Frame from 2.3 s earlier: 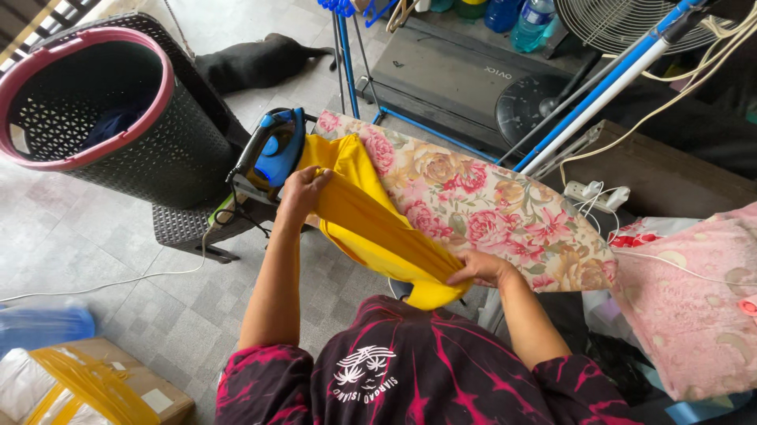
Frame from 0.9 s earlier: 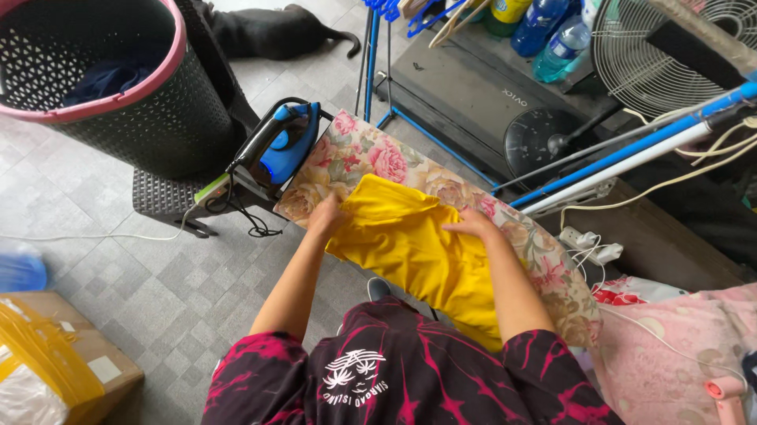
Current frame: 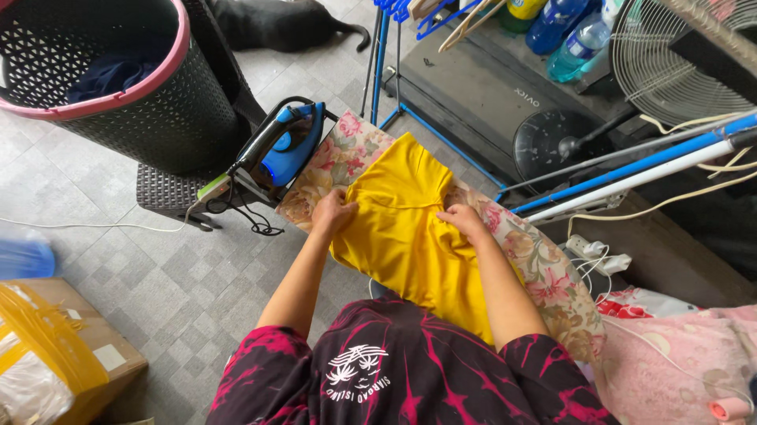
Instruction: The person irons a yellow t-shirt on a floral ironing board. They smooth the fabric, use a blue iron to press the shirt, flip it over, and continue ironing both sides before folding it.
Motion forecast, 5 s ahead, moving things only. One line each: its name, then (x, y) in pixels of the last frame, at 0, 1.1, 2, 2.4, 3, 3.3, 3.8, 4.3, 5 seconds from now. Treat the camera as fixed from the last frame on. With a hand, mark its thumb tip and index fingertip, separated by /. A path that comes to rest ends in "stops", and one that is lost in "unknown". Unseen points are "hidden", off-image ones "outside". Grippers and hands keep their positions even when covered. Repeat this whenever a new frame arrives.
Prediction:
yellow t-shirt: (412, 236) (405, 249) (445, 272) (436, 273) (430, 273) (432, 267) stops
blue clothes iron: (287, 144) (287, 144) (299, 163) (350, 172) (385, 193) (405, 186) (418, 185) (409, 176) (404, 146)
left hand: (353, 205)/(344, 195) (379, 157)/(374, 154) (303, 151)/(283, 151) (353, 171)/(338, 157) (392, 191)/(377, 173) (418, 186)/(402, 171) (434, 183)/(416, 168) (420, 173)/(406, 154) (418, 137)/(398, 125)
right hand: (437, 213)/(442, 216) (423, 200)/(432, 200) (410, 216)/(414, 203) (447, 213)/(451, 215) (446, 226)/(452, 225) stops

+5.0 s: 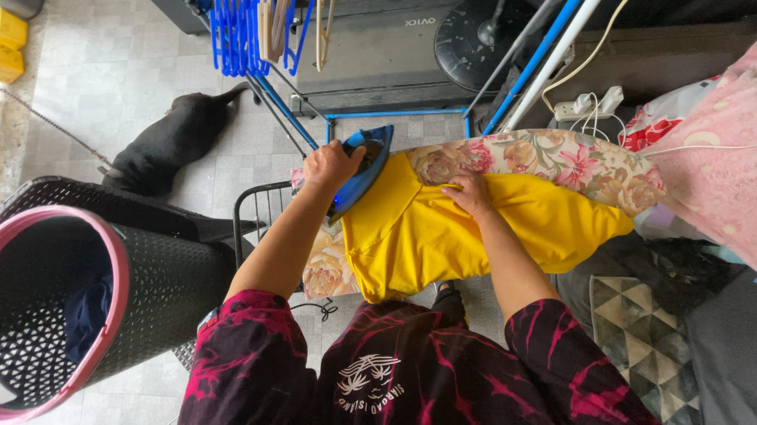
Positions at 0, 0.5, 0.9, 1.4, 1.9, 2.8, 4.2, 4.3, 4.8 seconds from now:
yellow t-shirt: (461, 234) (464, 233) (463, 231) (460, 230) (464, 224) (461, 221) (453, 220) (451, 223) (449, 216)
blue clothes iron: (358, 168) (371, 212) (383, 208) (377, 212) (383, 205) (370, 201) (367, 181) (368, 184) (357, 178)
left hand: (363, 150)/(339, 154) (370, 199)/(345, 203) (387, 197)/(362, 197) (383, 203)/(357, 204) (386, 195)/(361, 200) (377, 192)/(352, 196) (365, 164)/(345, 181) (369, 171)/(346, 185) (358, 163)/(334, 174)
right hand: (444, 190)/(452, 186) (443, 189)/(451, 185) (443, 189)/(452, 186) (432, 171)/(436, 172) (422, 181)/(426, 176) (422, 183)/(426, 179) (407, 152)/(412, 150) stops

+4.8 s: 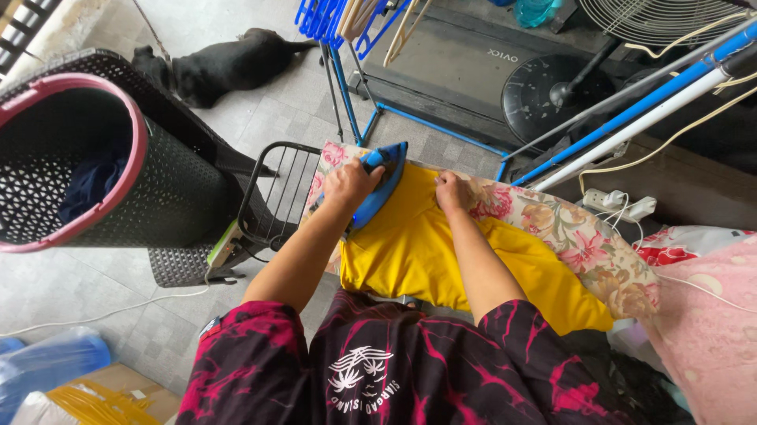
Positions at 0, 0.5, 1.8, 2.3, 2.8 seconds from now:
yellow t-shirt: (445, 254) (457, 269) (482, 248) (550, 267) (505, 245)
blue clothes iron: (375, 183) (293, 193) (282, 224) stops
left hand: (382, 170)/(357, 169) (296, 168)/(277, 180) (385, 182)/(386, 157) (453, 254)/(441, 250) (387, 153)/(382, 147)
right hand: (436, 177)/(441, 179) (433, 246)/(445, 241) (675, 249)/(665, 216) (641, 293)/(627, 272) (677, 278)/(685, 256)

